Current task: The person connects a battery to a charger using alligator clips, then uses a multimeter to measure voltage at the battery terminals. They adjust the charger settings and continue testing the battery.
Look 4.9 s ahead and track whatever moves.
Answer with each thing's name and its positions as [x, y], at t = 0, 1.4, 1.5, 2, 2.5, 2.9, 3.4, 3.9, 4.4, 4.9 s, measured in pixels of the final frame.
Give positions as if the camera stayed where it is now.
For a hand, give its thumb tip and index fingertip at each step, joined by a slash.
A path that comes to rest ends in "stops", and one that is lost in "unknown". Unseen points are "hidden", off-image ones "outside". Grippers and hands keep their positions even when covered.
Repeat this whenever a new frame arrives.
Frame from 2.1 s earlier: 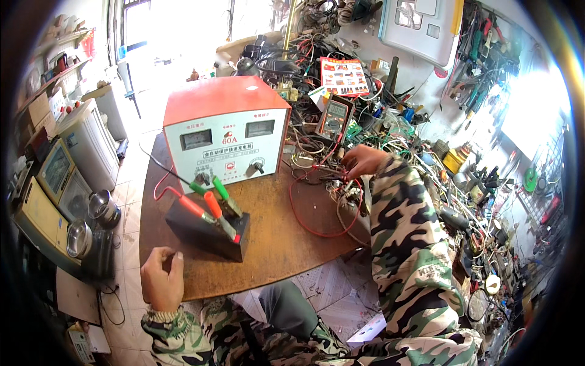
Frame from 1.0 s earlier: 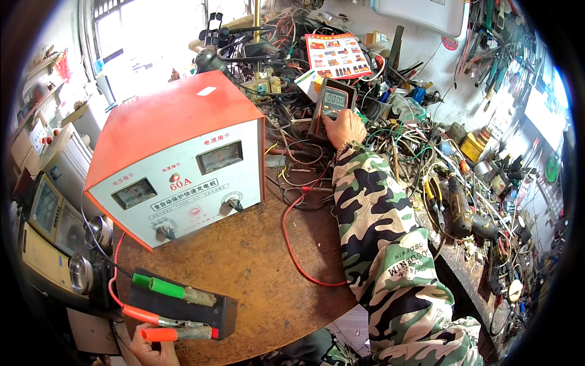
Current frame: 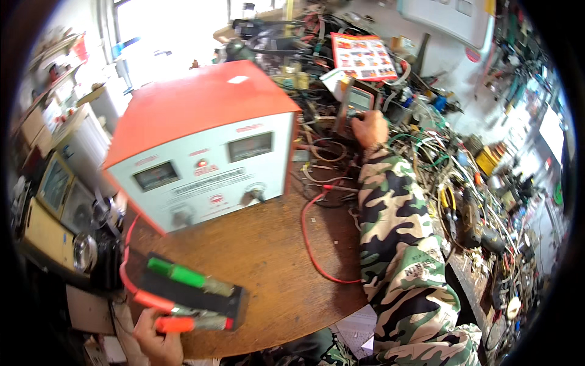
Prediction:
thin wooden-handled brush: hidden [415, 170] [415, 170] [415, 170] [421, 166] [423, 148] [323, 323] [378, 332] [550, 193] [538, 176]
left hand: [173, 317]/[163, 308] [157, 304]/[153, 301] [156, 311]/[152, 307] [157, 303]/[156, 304] [161, 295]/[159, 297] [162, 303]/[160, 303] [319, 326]/[304, 300] [352, 311]/[350, 307] [325, 284]/[322, 285] [318, 288]/[312, 287]
right hand: [357, 120]/[362, 120] [307, 339]/[308, 341] [299, 337]/[300, 339] [338, 317]/[339, 316] [414, 181]/[420, 179] [417, 175]/[422, 167] [347, 339]/[340, 324] [361, 338]/[361, 329] [554, 180]/[552, 174] [538, 171]/[538, 174]

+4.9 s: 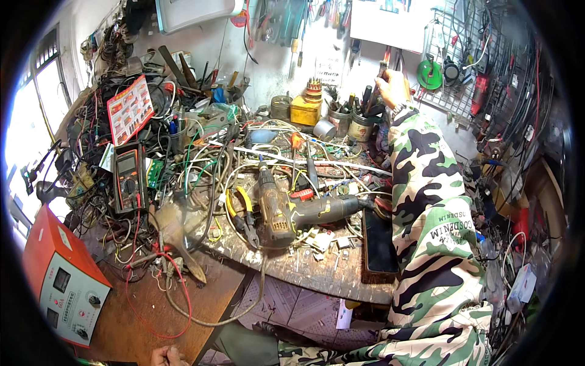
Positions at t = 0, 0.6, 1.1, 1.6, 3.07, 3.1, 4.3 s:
thin wooden-handled brush: [378, 84] [377, 92] [364, 98] [337, 141] hidden hidden hidden
wide paintbrush: [176, 236] [176, 236] [176, 236] [176, 236] [142, 231] [137, 239] [137, 322]
left hand: [172, 345]/[172, 345] [175, 349]/[174, 344] [182, 345]/[183, 339] outside outside stops
right hand: [376, 79]/[380, 81] [371, 91]/[378, 94] [361, 94]/[375, 91] [218, 319]/[214, 307] [153, 244]/[154, 217] [149, 254]/[148, 228] [191, 221]/[189, 218]

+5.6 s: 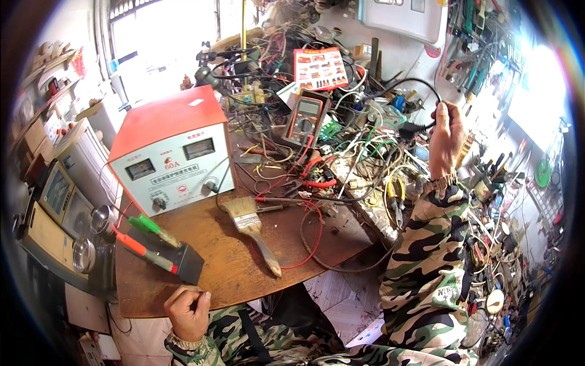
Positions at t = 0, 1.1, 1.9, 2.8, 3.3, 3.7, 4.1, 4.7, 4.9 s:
digital multimeter: [305, 119] [305, 119] [305, 119] [305, 119] [305, 119] [305, 119] [305, 119] [306, 152] [311, 144]
black power cord with plug: [416, 82] [422, 106] outside [422, 117] [439, 145] [419, 87] [421, 162] [391, 122] [388, 130]
left hand: [206, 294]/[201, 299] [210, 302]/[196, 313] [244, 321]/[234, 318] [328, 152]/[322, 161] [308, 158]/[302, 162] [303, 114]/[295, 117] [315, 91]/[301, 104] [305, 133]/[294, 135] [300, 147]/[289, 146]
right hand: [439, 104]/[436, 106] [474, 112]/[470, 126] outside unknown

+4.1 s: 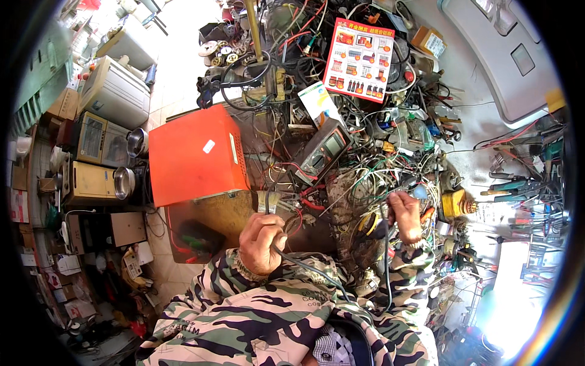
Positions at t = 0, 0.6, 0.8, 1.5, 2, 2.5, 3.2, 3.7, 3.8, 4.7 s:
digital multimeter: [322, 152] [318, 153] [321, 153] [389, 201] [309, 168] [314, 171] stops
black power cord with plug: [334, 284] [346, 245] [348, 239] [331, 286] [291, 266] [322, 226] [329, 238] [405, 185] [455, 119] [298, 246]
red multimeter test lead: [294, 218] [294, 218] [294, 218] [313, 206] [265, 175] [290, 216] stops
left hand: [288, 233]/[279, 230] [278, 244]/[271, 243] [277, 240]/[271, 238] [287, 257]/[291, 251] [293, 272]/[300, 263] [308, 228]/[306, 237] [262, 158]/[284, 174] [281, 227]/[284, 231] [280, 227]/[283, 231] [292, 234]/[291, 239]
right hand: [390, 195]/[386, 205] [326, 158]/[331, 164] [330, 162]/[331, 165] [395, 213]/[390, 216] [312, 173]/[322, 181] [339, 216]/[338, 204] [371, 251]/[376, 241] [409, 107]/[413, 108] [447, 9]/[450, 15] [340, 235]/[340, 233]

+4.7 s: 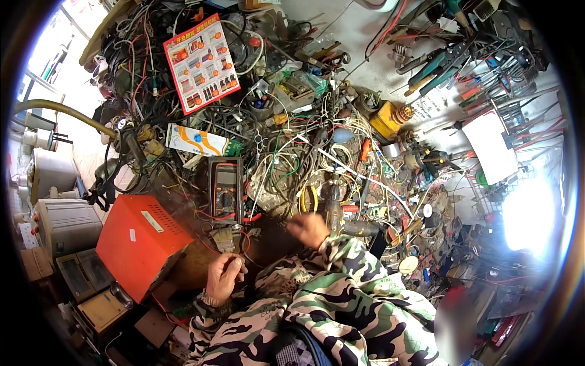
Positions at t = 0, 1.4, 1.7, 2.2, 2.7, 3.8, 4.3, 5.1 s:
black power cord with plug: [256, 264] [265, 273] [260, 298] [279, 289] [292, 277] [284, 242] [250, 218] [259, 252]
cream cable with connector: hidden [133, 242] [133, 242] hidden hidden [157, 198] [168, 214] [168, 214]
left hand: [238, 260]/[243, 263] [220, 250]/[226, 250] [205, 286]/[206, 272] [236, 279]/[236, 275] [185, 198]/[182, 193] [170, 201]/[165, 210] [164, 206]/[165, 207] [233, 246]/[214, 230]
right hand: [289, 227]/[290, 224] [270, 275]/[268, 274] [301, 263]/[292, 262] [322, 217]/[317, 221] [374, 215]/[361, 222] [336, 162]/[326, 174] [267, 243]/[269, 238] [273, 261]/[279, 255]

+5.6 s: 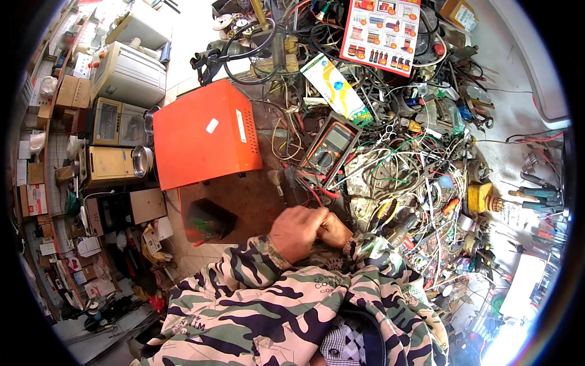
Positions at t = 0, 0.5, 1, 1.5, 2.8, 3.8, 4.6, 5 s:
black power cord with plug: [315, 215] [290, 215] [180, 273] [220, 266] [410, 173] [420, 146] [298, 97] [297, 101]
cream cable with connector: [285, 144] [285, 144] [285, 144] [285, 144] [265, 156] [273, 122] hidden hidden
left hand: [315, 226]/[320, 208] [281, 201]/[283, 197] [71, 313]/[68, 306] [99, 242]/[108, 242] [285, 179]/[289, 171] [282, 127]/[269, 123] [258, 113]/[268, 111] [259, 109]/[258, 105]
right hand: [309, 229]/[301, 224] [304, 233]/[302, 216] [317, 223]/[324, 200] [294, 277]/[284, 259] [423, 211]/[414, 205] [432, 181]/[418, 171] [311, 89]/[305, 98] [316, 106]/[318, 108]

